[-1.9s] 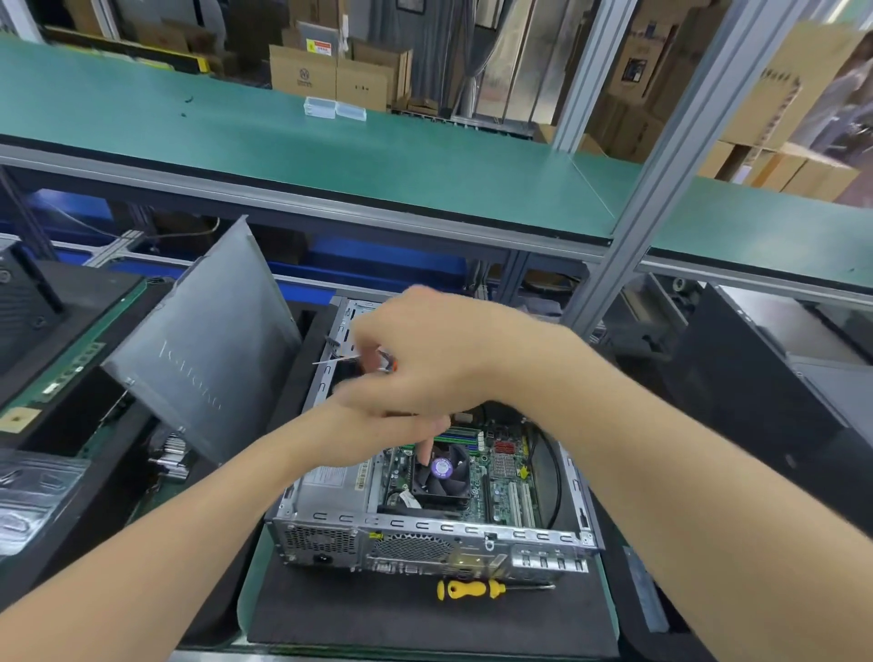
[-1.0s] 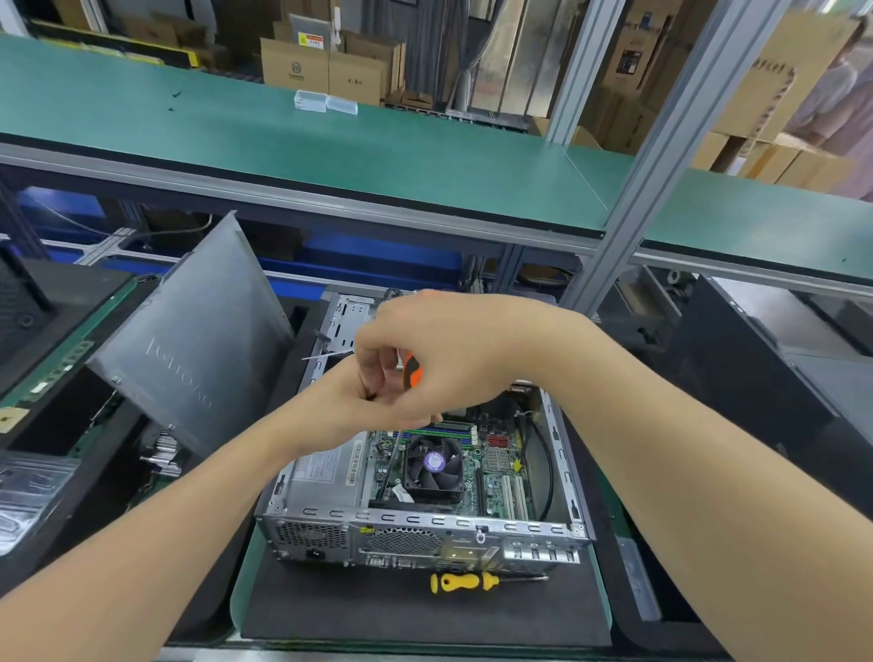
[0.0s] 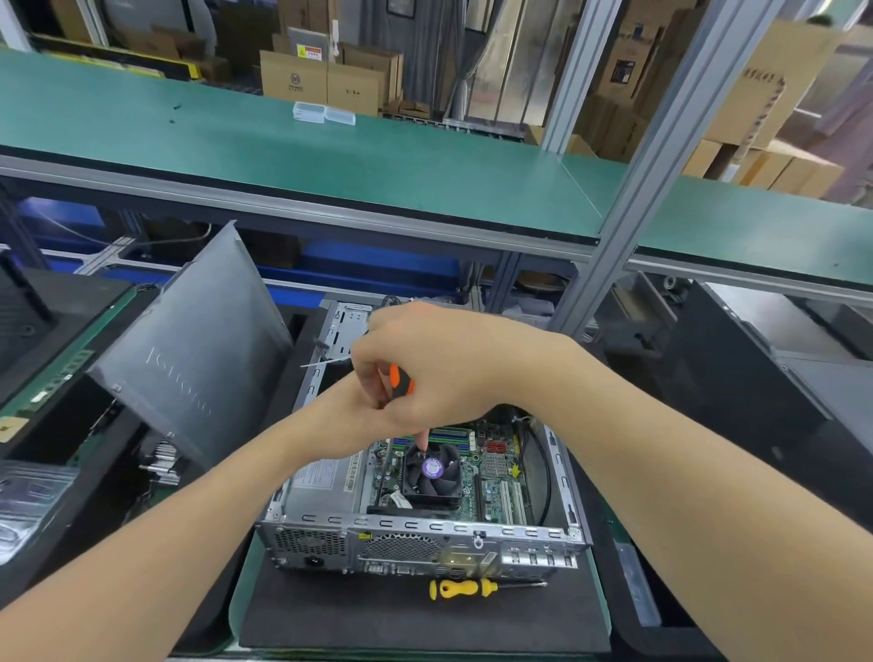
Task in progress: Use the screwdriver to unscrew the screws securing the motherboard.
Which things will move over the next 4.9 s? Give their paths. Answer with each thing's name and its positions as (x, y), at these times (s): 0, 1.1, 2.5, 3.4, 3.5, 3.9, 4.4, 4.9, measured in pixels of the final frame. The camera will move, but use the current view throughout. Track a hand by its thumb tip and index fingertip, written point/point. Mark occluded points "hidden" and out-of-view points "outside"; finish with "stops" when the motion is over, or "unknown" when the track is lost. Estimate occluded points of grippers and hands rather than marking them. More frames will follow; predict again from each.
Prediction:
orange and black screwdriver: (400, 382) (396, 332) (396, 338) (393, 341) (393, 340) (394, 341) (397, 341) (381, 377)
left hand: (420, 421)/(420, 438) (363, 397)/(366, 409) (394, 408)/(372, 416) (392, 410)/(358, 419) (391, 411)/(357, 419) (392, 412)/(362, 415) (394, 426)/(395, 426) (387, 441)/(389, 437)
right hand: (385, 386)/(385, 379) (375, 349)/(381, 361) (376, 358)/(380, 366) (374, 359)/(378, 368) (373, 358)/(378, 369) (375, 360)/(379, 369) (374, 355)/(391, 364) (358, 330)/(395, 323)

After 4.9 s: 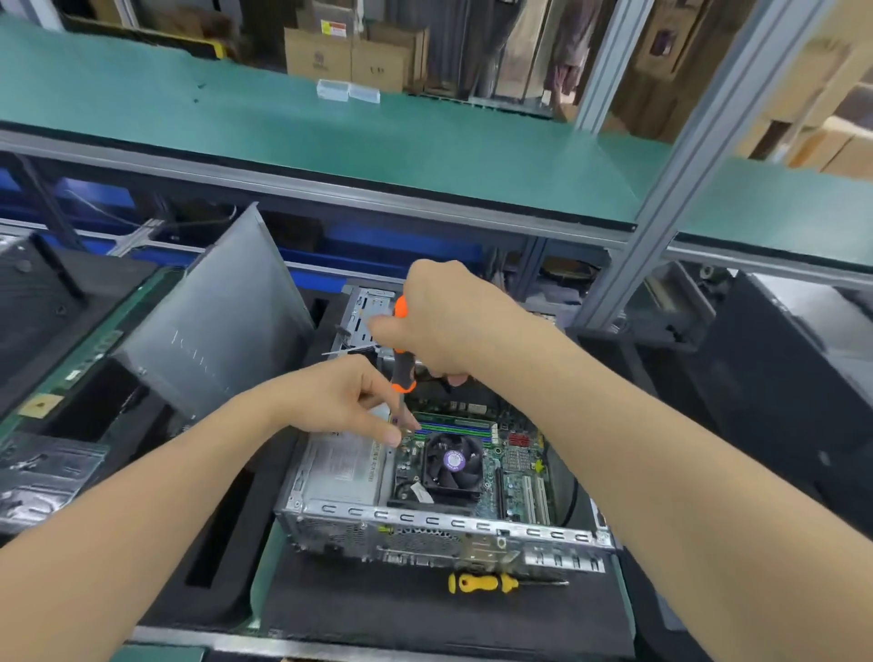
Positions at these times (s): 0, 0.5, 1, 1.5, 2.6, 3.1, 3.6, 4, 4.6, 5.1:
orange and black screwdriver: (404, 369) (424, 349) (415, 383) (417, 349) (437, 361) (436, 373) (409, 356) (411, 332) (412, 316) (408, 326)
left hand: (409, 435)/(411, 430) (427, 393)/(410, 400) (451, 408)/(457, 419) (454, 402)/(455, 421) (462, 412)/(453, 426) (469, 409)/(449, 437) (458, 418)/(435, 436) (379, 409)/(390, 410) (384, 389)/(373, 396) (408, 404)/(366, 408)
right hand: (381, 319)/(420, 313) (421, 361)/(412, 363) (337, 333)/(404, 340) (396, 359)/(426, 358) (418, 377)/(423, 377) (333, 331)/(431, 338) (403, 376)/(384, 344) (384, 351)/(393, 359) (388, 325)/(398, 340) (384, 339)/(394, 355)

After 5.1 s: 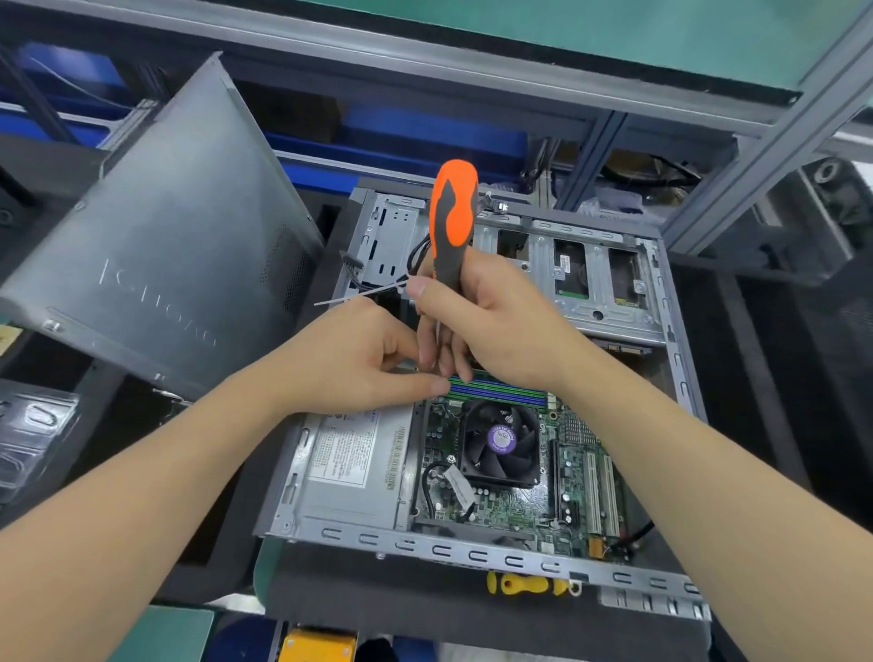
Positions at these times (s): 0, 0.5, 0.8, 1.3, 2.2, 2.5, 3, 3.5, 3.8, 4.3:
orange and black screwdriver: (449, 262) (451, 256) (456, 249) (505, 190) outside outside outside (815, 253) (757, 268) (727, 275)
left hand: (445, 379)/(385, 382) (450, 376)/(385, 377) (447, 376)/(421, 387) (405, 383)/(450, 380) (548, 441)/(527, 400) (560, 426)/(532, 421) (506, 362)/(520, 367) (622, 353)/(640, 350) (635, 354)/(644, 345) (628, 358)/(638, 363)
right hand: (411, 283)/(426, 307) (413, 278)/(431, 302) (416, 269)/(434, 295) (458, 207)/(471, 237) outside outside outside (779, 234)/(760, 268) (748, 242)/(728, 280) (712, 251)/(703, 280)

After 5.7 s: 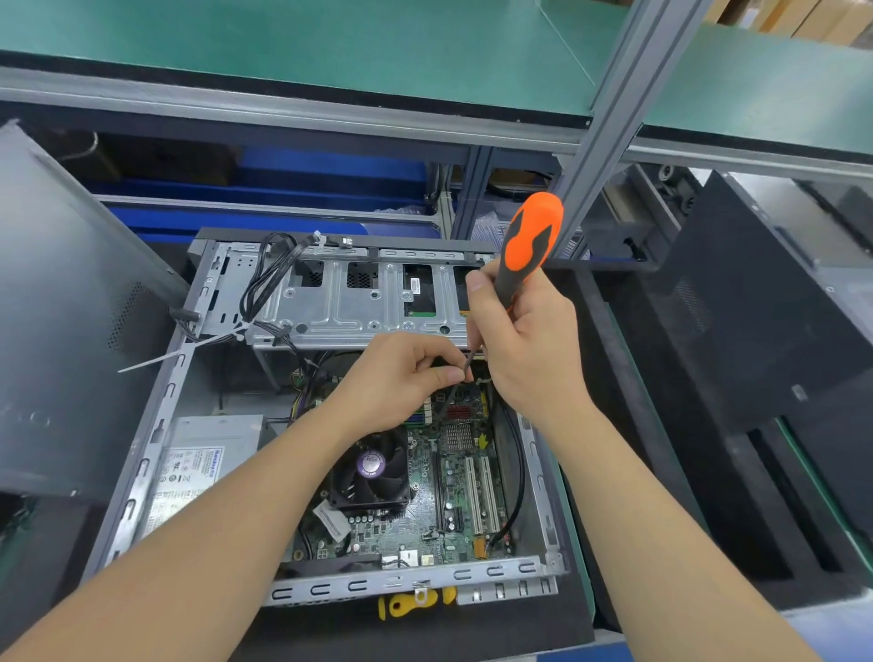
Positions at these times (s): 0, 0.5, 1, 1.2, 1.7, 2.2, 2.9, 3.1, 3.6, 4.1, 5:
orange and black screwdriver: (507, 284) (490, 283) (483, 312) (475, 306) (468, 298) (483, 320) (480, 305) (484, 311) (466, 308) (470, 292) (456, 298)
left hand: (462, 368)/(466, 373) (462, 362)/(476, 358) (466, 370)/(477, 385) (463, 365)/(471, 379) (461, 368)/(469, 381) (473, 367)/(479, 396) (478, 362)/(479, 386) (477, 368)/(478, 394) (468, 360)/(471, 389) (475, 359)/(472, 385) (465, 362)/(468, 392)
right hand: (479, 275)/(482, 297) (453, 287)/(465, 302) (466, 205)/(531, 221) (457, 230)/(502, 236) (472, 305)/(480, 275) (394, 275)/(499, 276) (519, 278)/(498, 309) (494, 299)/(476, 303) (417, 211)/(496, 242) (487, 272)/(479, 279) (452, 286)/(456, 288)

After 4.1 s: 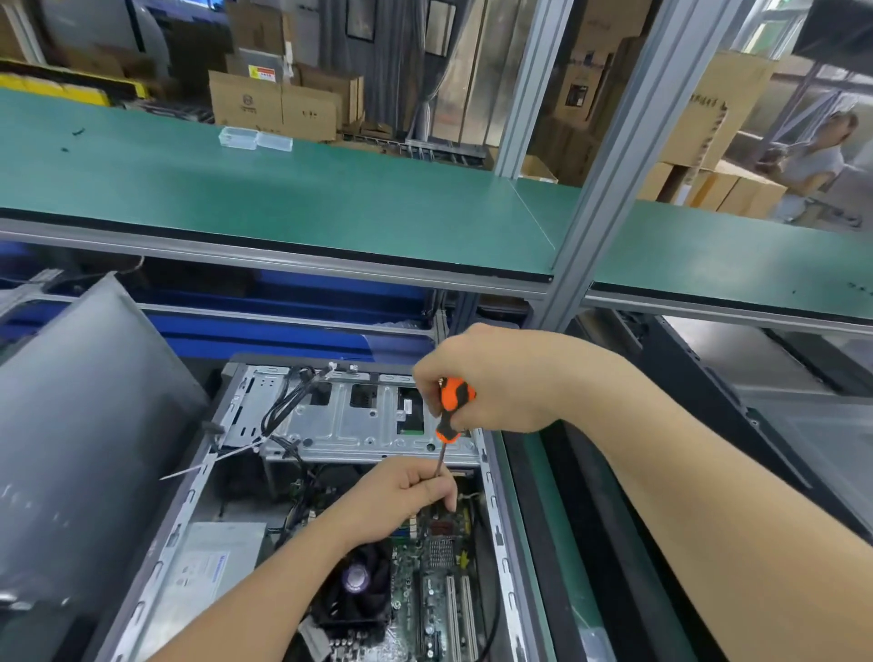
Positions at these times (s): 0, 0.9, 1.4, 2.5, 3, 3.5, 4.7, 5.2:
orange and black screwdriver: (449, 420) (438, 425) (450, 414) (445, 442) (446, 424) (450, 445) (450, 442) (450, 433)
left hand: (454, 476)/(452, 500) (445, 479)/(448, 507) (444, 474)/(446, 505) (439, 471)/(438, 501) (444, 473)/(444, 498) (441, 479)/(442, 507) (437, 481)/(438, 508) (438, 469)/(450, 491)
right hand: (459, 410)/(452, 416) (433, 420)/(435, 422) (423, 439)/(432, 412) (387, 416)/(457, 391) (440, 426)/(446, 420) (387, 449)/(429, 403) (396, 426)/(442, 390) (446, 419)/(448, 428)

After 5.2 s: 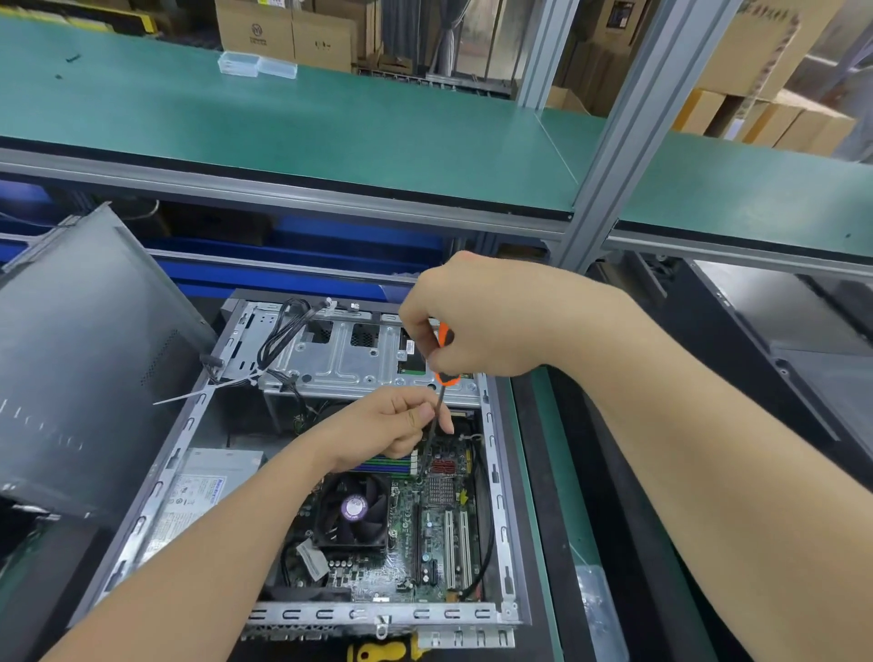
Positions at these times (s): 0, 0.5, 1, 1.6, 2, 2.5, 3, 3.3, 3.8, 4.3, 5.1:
orange and black screwdriver: (446, 369) (448, 368) (446, 356) (464, 324) (483, 320) (502, 300) (497, 306) (473, 343) (495, 349) (508, 340) (491, 365)
left hand: (436, 406)/(448, 428) (440, 412)/(440, 439) (437, 413)/(439, 437) (430, 436)/(443, 431) (412, 467)/(419, 455) (425, 483)/(423, 466) (404, 442)/(387, 455) (392, 443)/(388, 446) (416, 429)/(416, 467) (419, 433)/(426, 468) (465, 479)/(460, 470)
right hand: (438, 350)/(440, 359) (430, 369)/(421, 355) (436, 361)/(425, 338) (435, 332)/(446, 356) (457, 316)/(465, 342) (474, 297)/(480, 329) (470, 303)/(481, 329) (447, 341)/(473, 365) (467, 344)/(489, 367) (481, 337)/(496, 366) (464, 360)/(489, 384)

